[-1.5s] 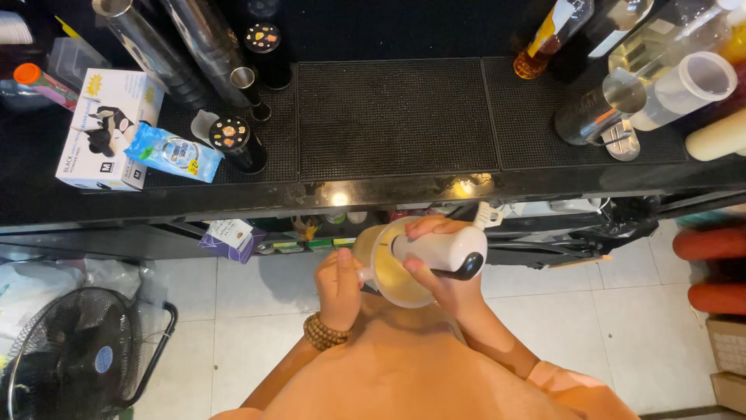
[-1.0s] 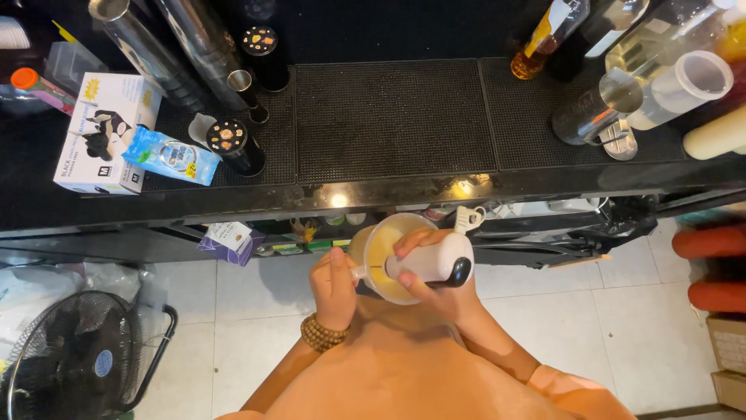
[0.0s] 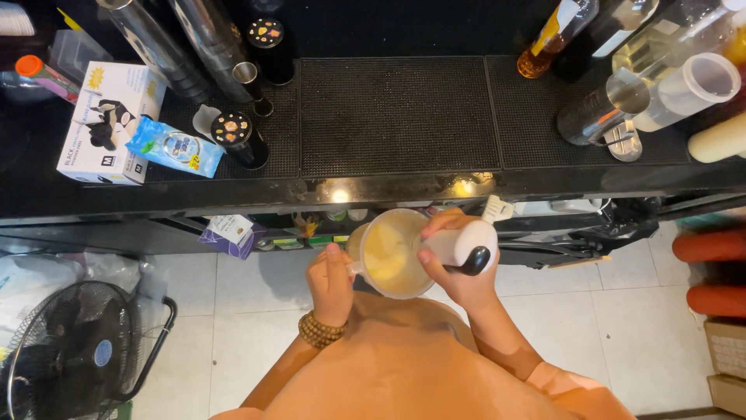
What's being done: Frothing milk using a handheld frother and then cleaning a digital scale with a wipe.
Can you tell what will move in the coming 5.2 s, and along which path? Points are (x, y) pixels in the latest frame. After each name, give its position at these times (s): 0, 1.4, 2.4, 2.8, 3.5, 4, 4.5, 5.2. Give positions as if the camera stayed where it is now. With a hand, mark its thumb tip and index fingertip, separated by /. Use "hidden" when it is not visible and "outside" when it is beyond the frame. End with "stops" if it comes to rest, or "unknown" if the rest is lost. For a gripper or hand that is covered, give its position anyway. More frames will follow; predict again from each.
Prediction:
white and black handheld milk frother: (462, 249) (457, 249) (444, 244) (446, 243) (435, 255) (446, 249) (444, 235) (455, 242)
left hand: (331, 246)/(350, 274) (339, 244)/(354, 272) (336, 244)/(354, 273) (335, 244)/(353, 272) (347, 244)/(360, 276) (341, 244)/(356, 274) (342, 245)/(359, 275) (334, 239)/(352, 265)
right hand: (419, 253)/(446, 230) (421, 255)/(451, 229) (409, 252)/(437, 227) (406, 248)/(432, 227) (400, 269)/(408, 247) (408, 255)/(422, 235) (413, 242)/(432, 224) (416, 244)/(445, 224)

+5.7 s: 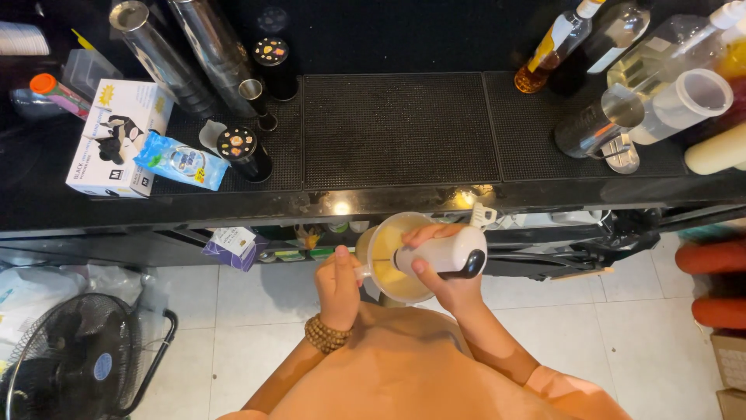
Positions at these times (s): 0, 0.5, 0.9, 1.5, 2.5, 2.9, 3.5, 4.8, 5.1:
clear plastic measuring jug: (399, 258) (398, 260) (401, 266) (396, 262) (392, 260) (383, 242) stops
white and black handheld milk frother: (445, 253) (451, 254) (456, 255) (461, 252) (470, 255) (533, 238) (560, 232) (528, 254) (519, 252)
left hand: (341, 250)/(359, 277) (339, 251)/(357, 281) (340, 254)/(358, 284) (334, 252)/(352, 281) (331, 252)/(349, 281) (312, 242)/(335, 270) (305, 241)/(331, 272) (296, 256)/(323, 276) (304, 257)/(327, 273)
right hand: (413, 261)/(435, 238) (417, 262)/(437, 243) (422, 263)/(445, 240) (431, 263)/(453, 236) (447, 266)/(469, 233) (547, 247)/(547, 217) (592, 235)/(571, 220) (540, 276)/(540, 233) (525, 270)/(532, 230)

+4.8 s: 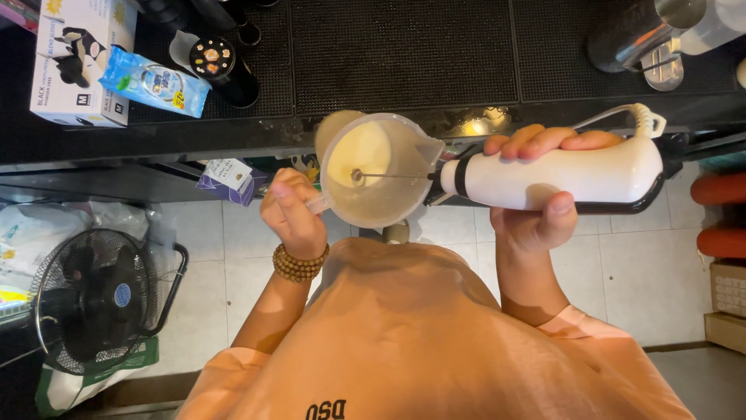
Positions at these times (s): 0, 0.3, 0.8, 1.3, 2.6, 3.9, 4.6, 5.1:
clear plastic measuring jug: (374, 168) (374, 167) (375, 165) (376, 169) (386, 174) (403, 87) (437, 96) (452, 128)
white and black handheld milk frother: (550, 177) (539, 174) (533, 170) (507, 169) (481, 171) (549, 143) (565, 123) (532, 91)
left hand: (280, 183)/(315, 206) (290, 184)/(319, 203) (294, 179)/(321, 198) (305, 180)/(327, 198) (320, 176)/(339, 197) (315, 121)/(337, 142) (348, 92)/(369, 122) (390, 84)/(399, 131)
right hand: (563, 202)/(567, 152) (546, 195)/(557, 149) (530, 187)/(551, 146) (485, 182)/(518, 146) (439, 185)/(479, 147) (521, 165)/(567, 123) (505, 130)/(579, 96) (482, 101)/(525, 74)

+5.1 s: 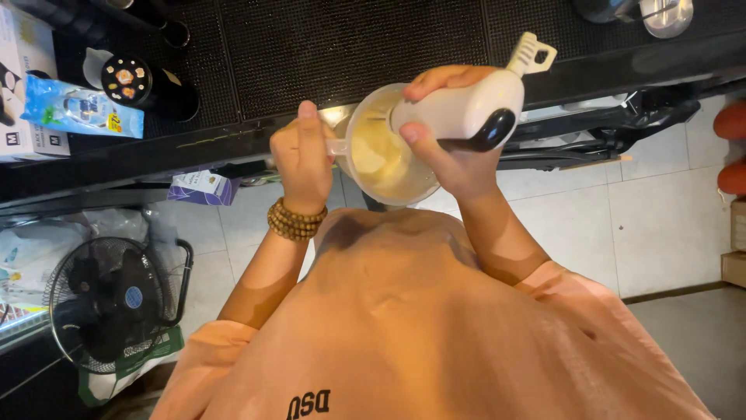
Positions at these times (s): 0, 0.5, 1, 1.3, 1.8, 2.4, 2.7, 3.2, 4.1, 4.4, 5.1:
clear plastic measuring jug: (388, 146) (433, 105) (456, 59) (460, 44) (456, 40) (444, 32) (456, 44) (460, 54) (461, 54) (453, 45) (459, 24)
white and black handheld milk frother: (460, 112) (498, 72) (526, 39) (547, 45) (555, 29) (537, 31) (553, 27) (569, 43) (584, 55) (599, 48) (664, 69)
left hand: (303, 108)/(330, 153) (362, 58)/(377, 110) (390, 15)/(394, 70) outside/(400, 48) outside/(395, 40) outside/(386, 39) outside/(392, 51) outside/(397, 57) outside/(399, 61) outside/(396, 55) outside/(402, 35)
right hand: (404, 128)/(450, 91) (451, 101)/(480, 59) (485, 45)/(527, 14) (510, 40)/(549, 22) (518, 16)/(565, 2) (492, 24)/(537, 3) (506, 14)/outside (515, 38)/(570, 15) (542, 49)/(590, 37) (566, 42)/(614, 30) (686, 65)/(703, 57)

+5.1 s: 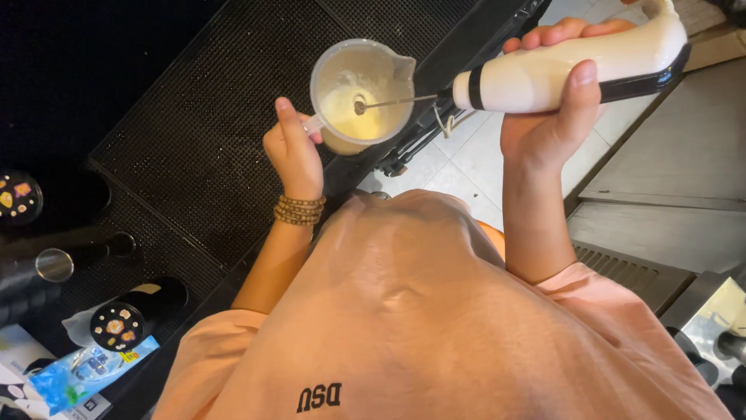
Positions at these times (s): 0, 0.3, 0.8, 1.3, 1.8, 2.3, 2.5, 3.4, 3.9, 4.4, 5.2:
clear plastic measuring jug: (359, 97) (315, 77) (307, 82) stops
white and black handheld milk frother: (567, 72) (586, 65) outside outside outside outside outside outside outside outside outside
left hand: (280, 104)/(317, 130) (243, 95)/(281, 119) (196, 118)/(214, 117) (345, 95)/(338, 93) (429, 60)/(418, 54) (431, 56)/(421, 47) (424, 57)/(414, 50) (432, 52)/(430, 48) (432, 56)/(432, 51) (439, 52)/(437, 47) outside
right hand: (585, 71)/(588, 42) (639, 60)/(627, 34) outside outside outside outside outside outside outside outside outside

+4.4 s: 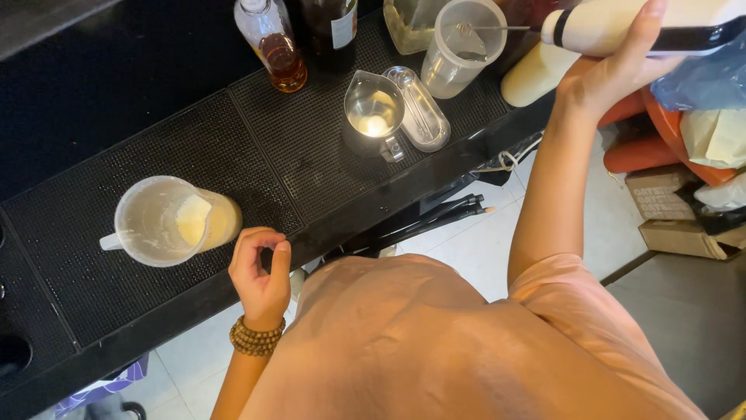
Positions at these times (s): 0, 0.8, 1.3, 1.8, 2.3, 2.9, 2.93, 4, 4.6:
white and black handheld milk frother: (641, 24) (605, 217) (600, 225) (586, 211) (584, 215) (572, 199) (572, 199) (569, 189) (589, 193)
left hand: (283, 242)/(279, 239) (355, 195)/(358, 165) (383, 196)/(351, 163) (370, 183)/(348, 163) (371, 230)/(374, 200) (372, 224)/(365, 204) (375, 224)/(365, 203) (355, 250)/(361, 219) (364, 236)/(365, 212)
right hand: (654, 13)/outside (686, 248)/(670, 202) (665, 251)/(647, 207) (675, 270)/(654, 191) (683, 252)/(664, 213) (672, 214)/(641, 179) (671, 214)/(640, 176) (678, 202)/(642, 170) (698, 212)/(660, 178)

